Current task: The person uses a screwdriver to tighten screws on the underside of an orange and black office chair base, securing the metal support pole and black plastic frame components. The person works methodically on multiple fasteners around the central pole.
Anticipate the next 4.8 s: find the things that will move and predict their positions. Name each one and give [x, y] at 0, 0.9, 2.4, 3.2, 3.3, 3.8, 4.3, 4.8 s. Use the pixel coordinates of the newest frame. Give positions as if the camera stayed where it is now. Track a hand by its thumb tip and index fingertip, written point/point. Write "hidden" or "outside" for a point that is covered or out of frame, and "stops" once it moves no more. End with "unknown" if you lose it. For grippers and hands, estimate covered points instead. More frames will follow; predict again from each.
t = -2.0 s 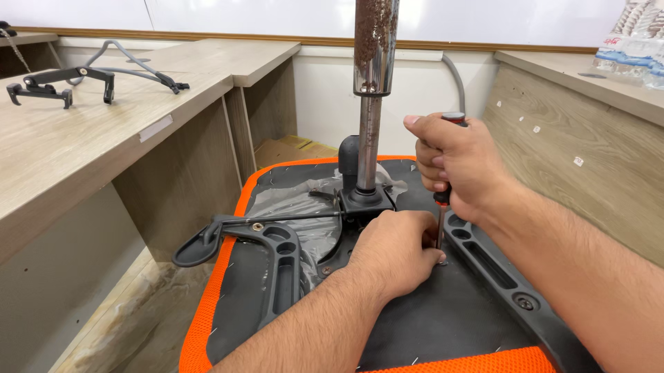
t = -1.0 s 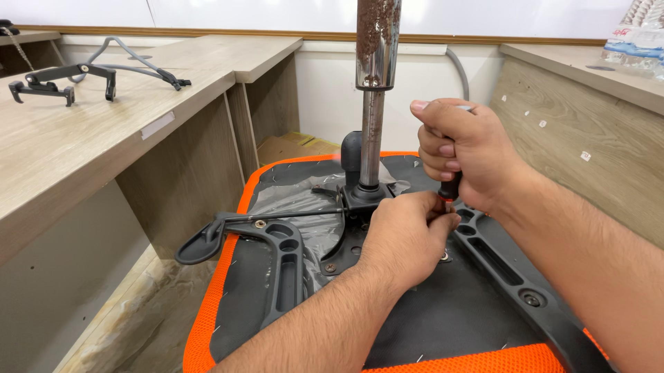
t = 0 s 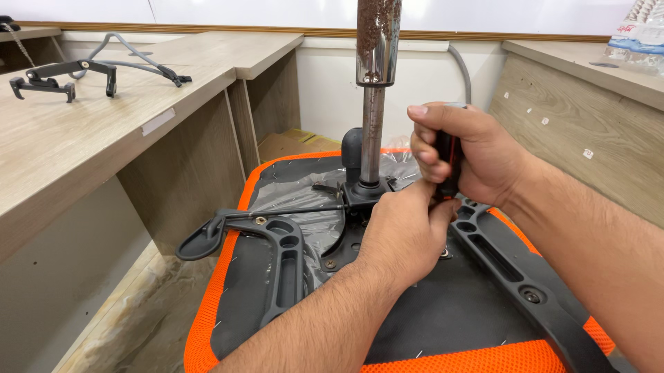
left hand: [455, 202]/[444, 202] [449, 229]/[440, 220] [441, 249]/[443, 236] [444, 251]/[439, 235] [444, 251]/[439, 235] [449, 241]/[440, 233] [443, 251]/[439, 235] [443, 252]/[437, 237]
right hand: [413, 107]/[433, 134] [412, 109]/[445, 129] [425, 98]/[442, 123] [427, 109]/[461, 136] [424, 110]/[460, 135] [407, 98]/[426, 122] [416, 108]/[456, 131] [410, 120]/[433, 140]

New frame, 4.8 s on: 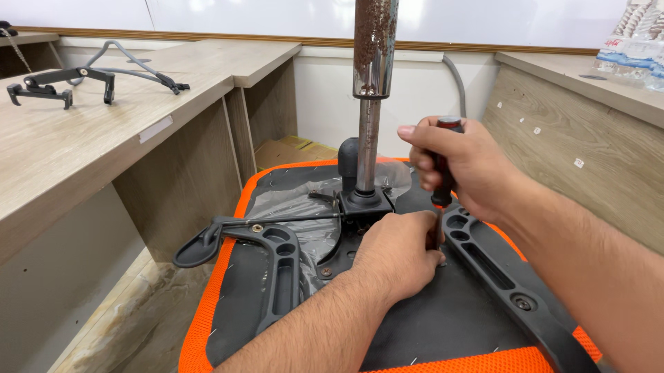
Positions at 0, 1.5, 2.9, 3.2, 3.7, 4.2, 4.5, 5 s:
left hand: [440, 260]/[434, 245] [438, 261]/[430, 247] [442, 243]/[433, 238] [444, 242]/[434, 241] [440, 247]/[430, 245] [438, 261]/[427, 250] stops
right hand: [407, 132]/[430, 151] [411, 122]/[439, 144] [446, 122]/[435, 129] [441, 122]/[435, 136] [416, 110]/[424, 137] [397, 124]/[427, 143] [412, 121]/[434, 144] [401, 116]/[437, 146]

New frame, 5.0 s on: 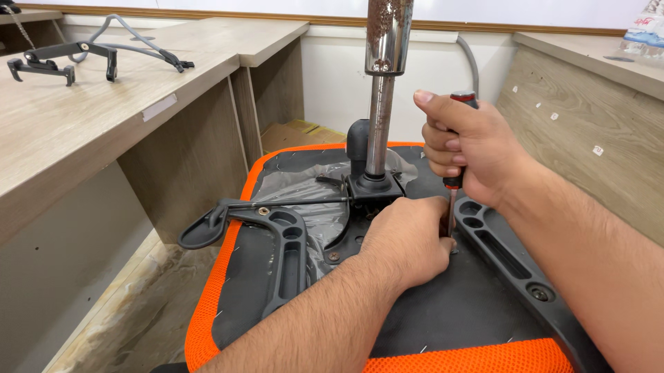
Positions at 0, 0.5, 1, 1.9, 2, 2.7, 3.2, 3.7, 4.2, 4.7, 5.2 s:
black and red screwdriver: [453, 177] [456, 172] [453, 180] [458, 172] [457, 171] [456, 175] [463, 172] [463, 173] [462, 174] [471, 160] [473, 153]
left hand: [450, 247]/[442, 233] [449, 246]/[443, 231] [451, 243]/[442, 233] [459, 202]/[449, 194] [459, 202]/[449, 195] [457, 227]/[450, 221] [452, 243]/[450, 230] [454, 236]/[447, 225] [459, 227]/[452, 221] [464, 225]/[452, 218] [467, 214]/[465, 213]
right hand: [420, 94]/[457, 127] [428, 101]/[444, 129] [422, 106]/[449, 127] [424, 109]/[450, 132] [420, 110]/[442, 130] [430, 95]/[447, 117] [433, 97]/[470, 125] [446, 84]/[459, 115] [442, 91]/[450, 108] [456, 106]/[455, 134] [440, 131]/[452, 141]

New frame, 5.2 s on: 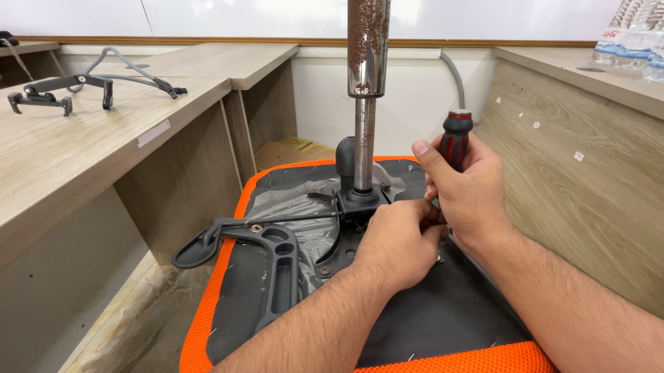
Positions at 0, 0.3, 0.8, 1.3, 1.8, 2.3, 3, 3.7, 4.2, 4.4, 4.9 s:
black and red screwdriver: [450, 166] [450, 166] [444, 163] [441, 179] [441, 179] [436, 181] [443, 179] [448, 179] [440, 176] [446, 176] [441, 173]
left hand: [448, 226]/[447, 224] [452, 224]/[446, 224] [442, 226]/[430, 231] [443, 235]/[443, 227] [442, 237]/[431, 232] [445, 227]/[441, 220] [445, 238]/[438, 229] [443, 237]/[439, 231] [442, 233]/[433, 229] [440, 233]/[433, 228] [446, 240]/[439, 233]
right hand: [417, 146]/[430, 156] [417, 146]/[429, 154] [410, 150]/[424, 154] [439, 130]/[443, 130] [444, 134]/[438, 142] [434, 137]/[432, 140] [463, 130]/[438, 139] [461, 125]/[453, 139] [456, 125]/[443, 137] [444, 129]/[448, 133] [465, 122]/[436, 134]

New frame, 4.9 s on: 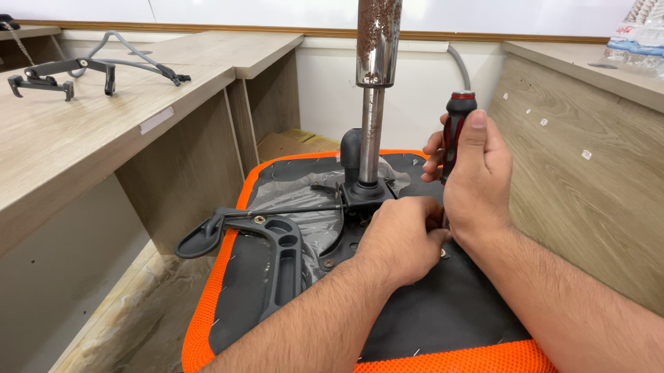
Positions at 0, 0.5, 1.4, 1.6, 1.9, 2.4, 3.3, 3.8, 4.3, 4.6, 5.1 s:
left hand: [452, 234]/[444, 227] [445, 249]/[435, 234] [448, 243]/[441, 227] [446, 250]/[440, 230] [446, 241]/[441, 224] [453, 225]/[448, 216] [445, 224]/[436, 217] [449, 217]/[446, 211] [450, 220]/[452, 210] [450, 219]/[451, 210] [443, 221]/[439, 214]
right hand: [476, 113]/[445, 126] [466, 114]/[469, 123] [455, 120]/[461, 128] [468, 117]/[452, 125] [459, 120]/[457, 125] [469, 121]/[448, 133] [428, 135]/[450, 127] [427, 138]/[449, 129] stops

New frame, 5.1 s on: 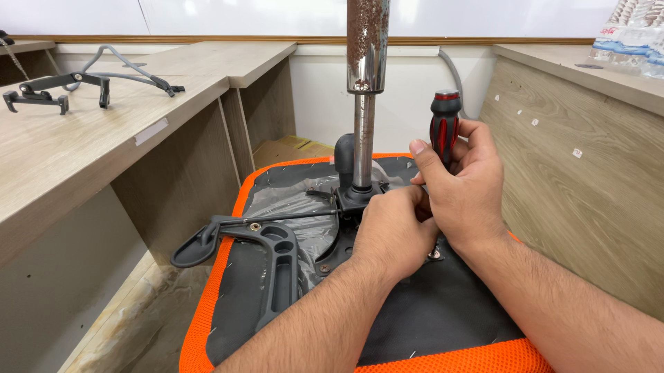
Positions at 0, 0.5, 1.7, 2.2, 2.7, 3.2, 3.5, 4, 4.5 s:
left hand: [435, 223]/[432, 217] [441, 223]/[444, 211] [442, 233]/[433, 229] [445, 220]/[442, 215] [442, 221]/[433, 218] [443, 220]/[441, 213] [440, 223]/[439, 217] [440, 251]/[435, 232] [441, 252]/[435, 233]
right hand: [416, 145]/[439, 129] [416, 144]/[439, 129] [450, 124]/[458, 128] [459, 125]/[447, 136] [452, 127]/[449, 130] [459, 125]/[443, 137] [450, 128]/[433, 140] [451, 126]/[432, 142] [456, 122]/[446, 135]

